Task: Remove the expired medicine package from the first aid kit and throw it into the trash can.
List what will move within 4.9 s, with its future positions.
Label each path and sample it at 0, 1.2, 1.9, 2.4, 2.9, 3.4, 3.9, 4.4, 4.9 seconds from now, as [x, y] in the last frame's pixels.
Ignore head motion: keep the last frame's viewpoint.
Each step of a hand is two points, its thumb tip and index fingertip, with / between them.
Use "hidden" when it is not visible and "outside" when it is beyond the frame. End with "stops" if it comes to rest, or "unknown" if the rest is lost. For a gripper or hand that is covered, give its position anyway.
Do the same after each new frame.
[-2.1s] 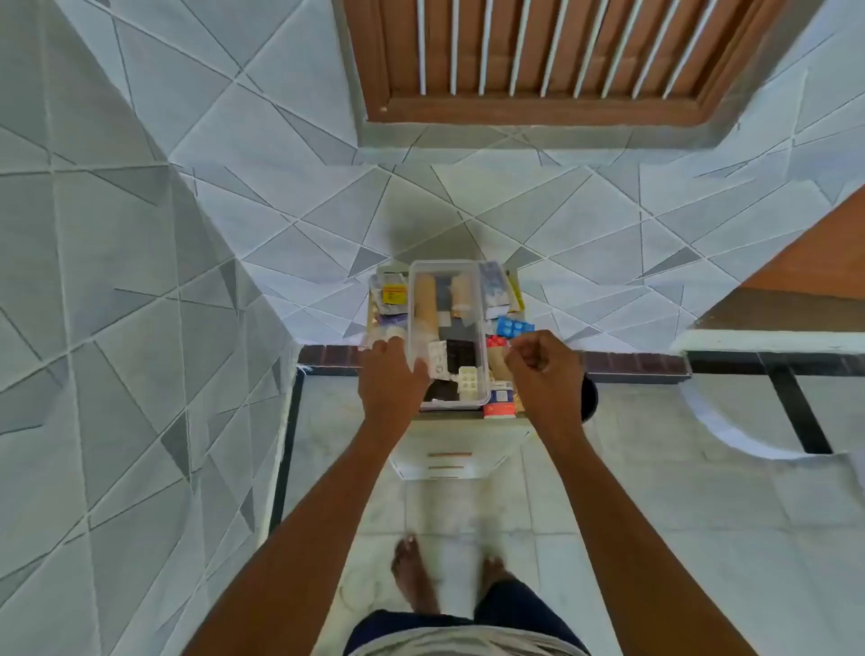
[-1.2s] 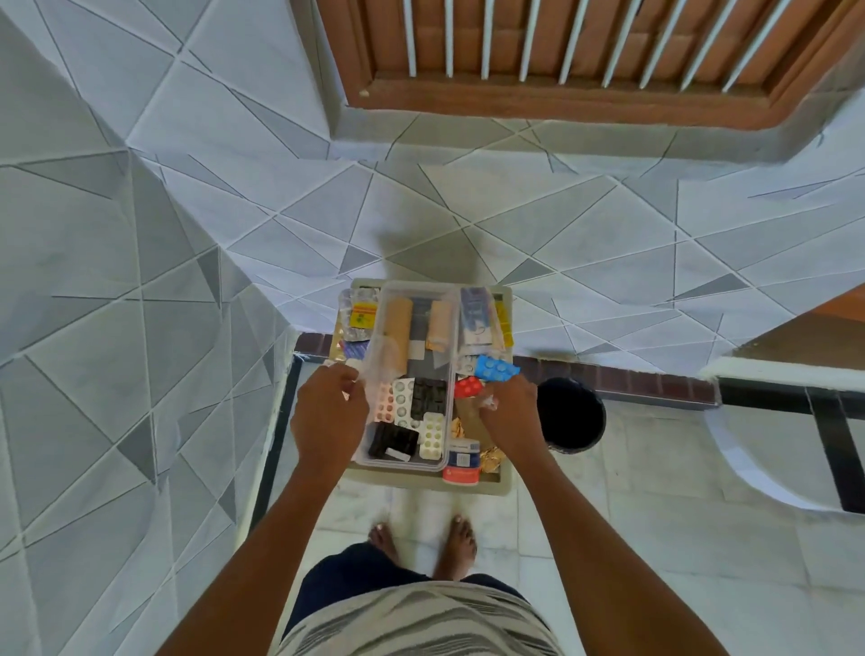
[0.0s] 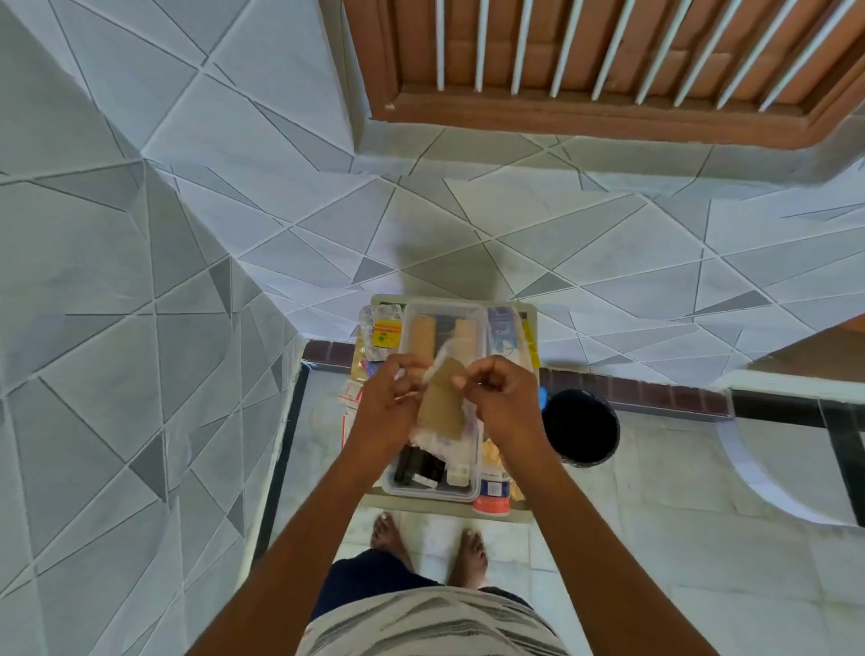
clear plastic wrapper: [441, 430] hidden hidden [359, 340] [469, 376] [616, 354] [592, 399] [567, 428] hidden
brown cardboard piece: [443, 399] hidden hidden hidden [468, 334] [624, 362] [598, 404] [569, 429] hidden
small yellow-labelled packet: [387, 333] [387, 333] [390, 330] [407, 315] [509, 346] [670, 363] [623, 400] [575, 423] hidden
clear plastic pouch: [506, 334] [506, 334] [504, 332] [434, 295] [513, 323] [665, 359] [621, 396] [576, 419] hidden
left hand: [419, 394]/[428, 369] [395, 336]/[376, 311] [393, 337]/[381, 320] [404, 316]/[392, 306] [481, 340]/[484, 333] [628, 368]/[614, 330] [597, 406]/[596, 403] [566, 429]/[564, 423] [606, 402]/[609, 397]
right hand: [458, 386]/[465, 381] [493, 333]/[516, 333] [520, 329]/[515, 331] [441, 299]/[441, 301] [523, 345]/[522, 344] [693, 371]/[701, 375] [639, 400]/[640, 404] [585, 423]/[584, 424] [630, 403]/[628, 400]

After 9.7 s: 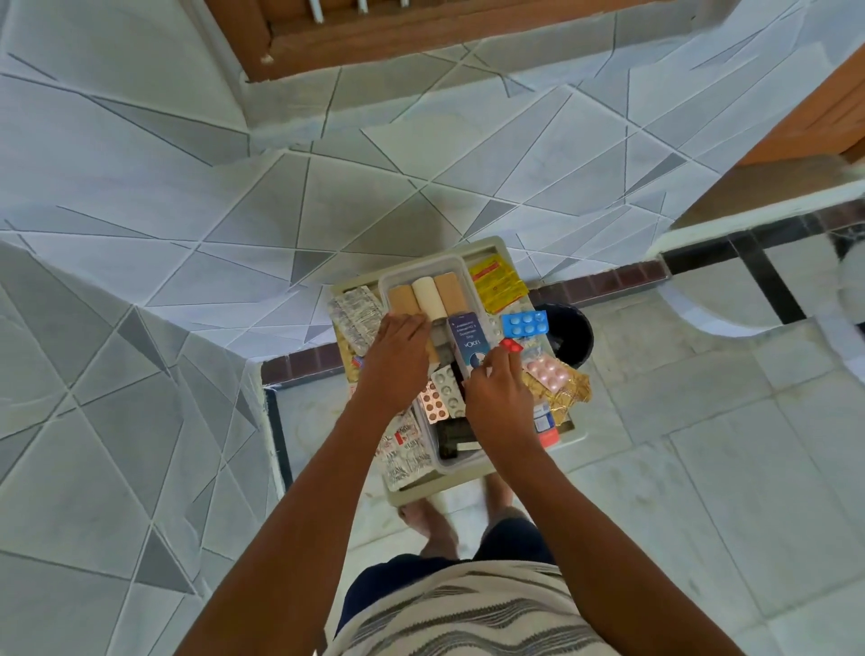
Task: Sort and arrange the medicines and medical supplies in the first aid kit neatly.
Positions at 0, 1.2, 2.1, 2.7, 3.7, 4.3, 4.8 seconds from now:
red, white and blue tape container: [545, 427] [538, 407] [444, 385] [437, 394] stops
long white strip packet with red print: [375, 394] [375, 394] [376, 392] [368, 392] [461, 432] [477, 423] [490, 419]
small gold foil strip: hidden hidden hidden [390, 402] [390, 402] [391, 413] [456, 434]
left hand: [421, 354]/[425, 322] [381, 420]/[365, 393] [363, 395]/[345, 394] [330, 392]/[336, 392] [402, 394]/[376, 395] [383, 413]/[366, 418] [445, 426]/[445, 419]
right hand: [472, 400]/[483, 385] [540, 432]/[546, 378] [466, 394]/[443, 360] [428, 408]/[426, 360] [479, 419]/[467, 409] [503, 411]/[494, 409] [511, 406]/[488, 398]

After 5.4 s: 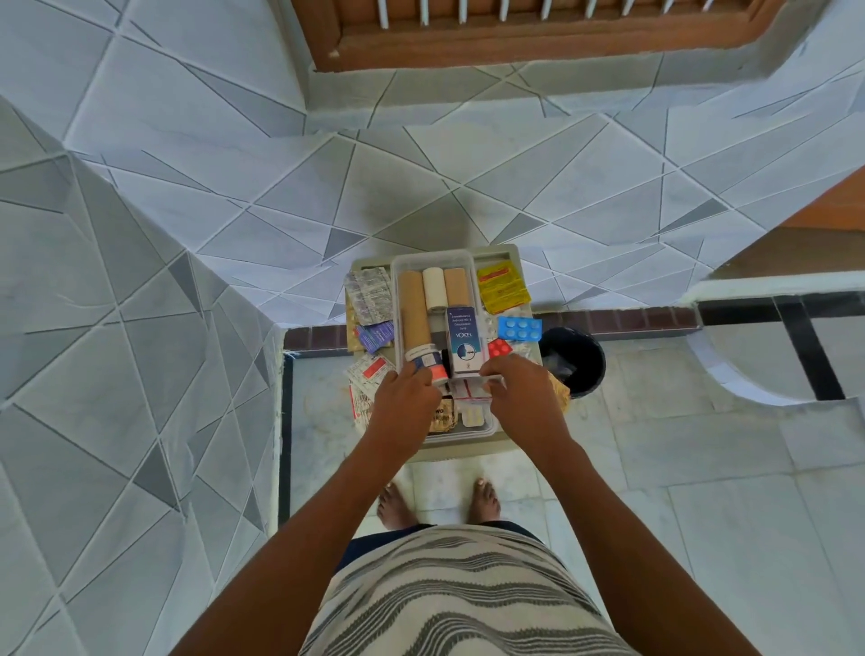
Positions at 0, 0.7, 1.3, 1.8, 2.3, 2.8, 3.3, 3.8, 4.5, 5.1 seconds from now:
long white strip packet with red print: [470, 390] [434, 416] [445, 413] stops
blue blister pack: [519, 329] [519, 329] [519, 329] [519, 329] [517, 328] [518, 325] [527, 329] [534, 323] [463, 396] [455, 406]
red blister pack: [499, 348] [499, 348] [499, 348] [499, 348] hidden hidden hidden [503, 333] [436, 399] hidden
left hand: [420, 414]/[430, 410] [410, 391]/[412, 367] [418, 385]/[417, 354] [463, 365]/[467, 344] [515, 349]/[503, 343] [515, 354]/[500, 350] [508, 364]/[498, 347] [493, 323]/[497, 320] [432, 390]/[431, 388] [421, 447]/[419, 411]
right hand: [497, 386]/[483, 374] [455, 407]/[446, 402] [456, 401]/[452, 391] [535, 362]/[542, 348] [535, 328]/[532, 320] [527, 330]/[538, 326] [535, 330]/[548, 333] [547, 325]/[557, 323] [476, 393]/[484, 390] [473, 391]/[473, 394]

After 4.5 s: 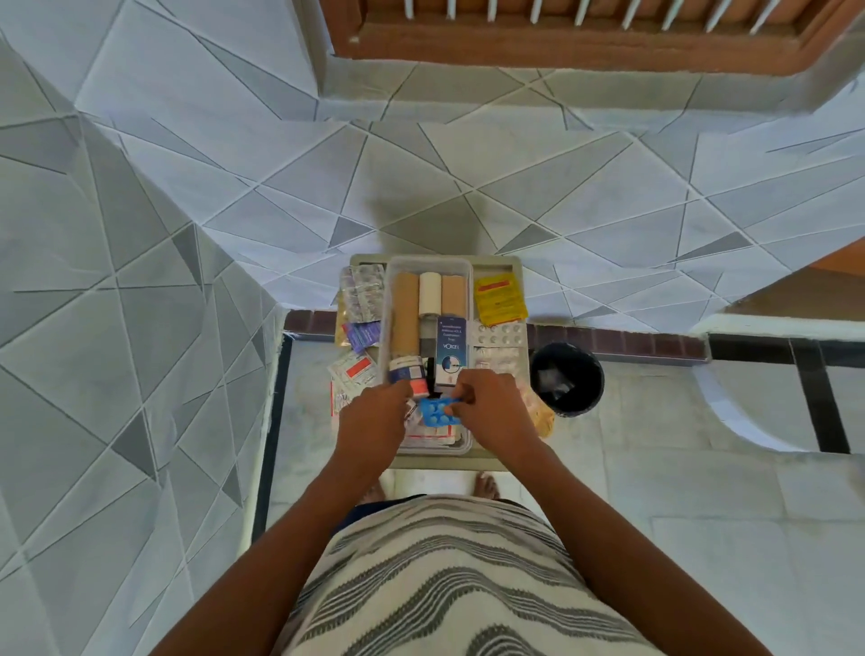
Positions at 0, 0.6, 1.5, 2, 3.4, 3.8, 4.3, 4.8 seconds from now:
blue blister pack: [438, 411] [430, 420] [446, 436] [446, 436] [446, 436] [446, 436] [446, 436] hidden
wide gold and orange foil strip: [539, 415] [539, 415] [539, 415] [539, 415] [554, 455] [482, 446] [411, 446] [413, 447]
pink blister pack: [517, 399] [517, 399] [517, 399] [517, 399] [542, 397] [520, 388] [450, 395] [432, 402]
left hand: [408, 401]/[408, 398] [390, 456]/[393, 420] [384, 453]/[402, 426] [504, 439]/[497, 430] [532, 488]/[522, 494] [452, 439]/[456, 454] [386, 426]/[380, 421] [397, 420]/[389, 426]
right hand: [453, 409]/[460, 408] [451, 406]/[451, 409] [449, 421]/[444, 408] [523, 396]/[538, 394] [558, 416]/[560, 412] [536, 411]/[541, 409] [462, 413]/[450, 386] [452, 421]/[428, 398]

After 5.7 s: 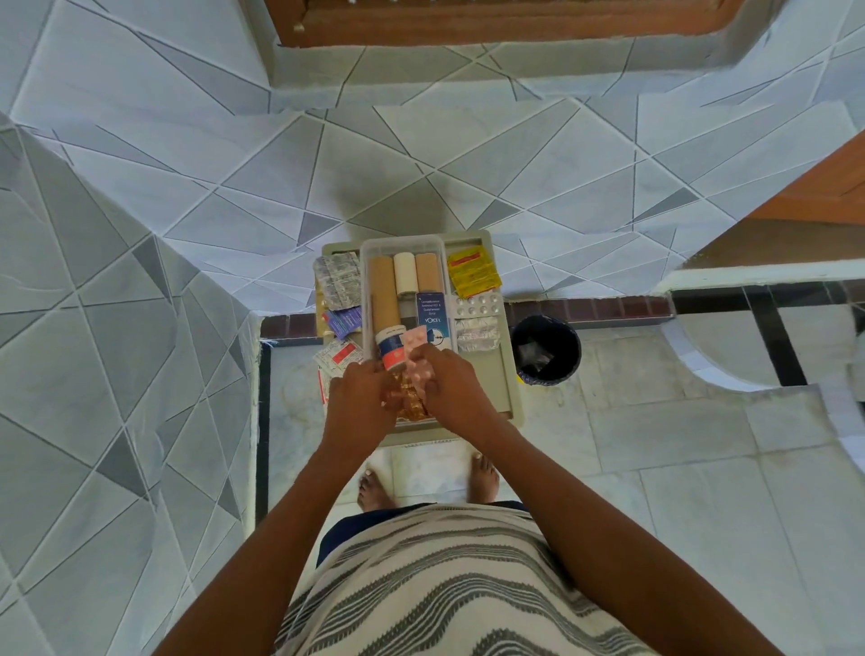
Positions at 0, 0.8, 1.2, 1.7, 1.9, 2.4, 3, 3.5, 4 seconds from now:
wide gold and orange foil strip: [412, 398] [408, 394] [404, 396] [397, 399] [383, 390] stops
pink blister pack: [418, 354] [424, 373] [425, 372] [420, 372] [409, 382] [401, 402] [405, 400] [413, 391] [413, 391]
left hand: [400, 394]/[395, 384] [409, 396]/[392, 369] [412, 397]/[392, 366] [403, 400]/[395, 370] [384, 399]/[379, 380] [380, 417]/[382, 398] [391, 398]/[389, 385] [339, 362]/[332, 357] [346, 349]/[314, 355]
right hand: [429, 382]/[416, 358] [416, 402]/[416, 353] [419, 396]/[416, 363] [423, 392]/[416, 340] [443, 392]/[420, 371] [416, 391]/[416, 376] [423, 395]/[422, 380] [473, 339]/[482, 333] [469, 333]/[504, 334]

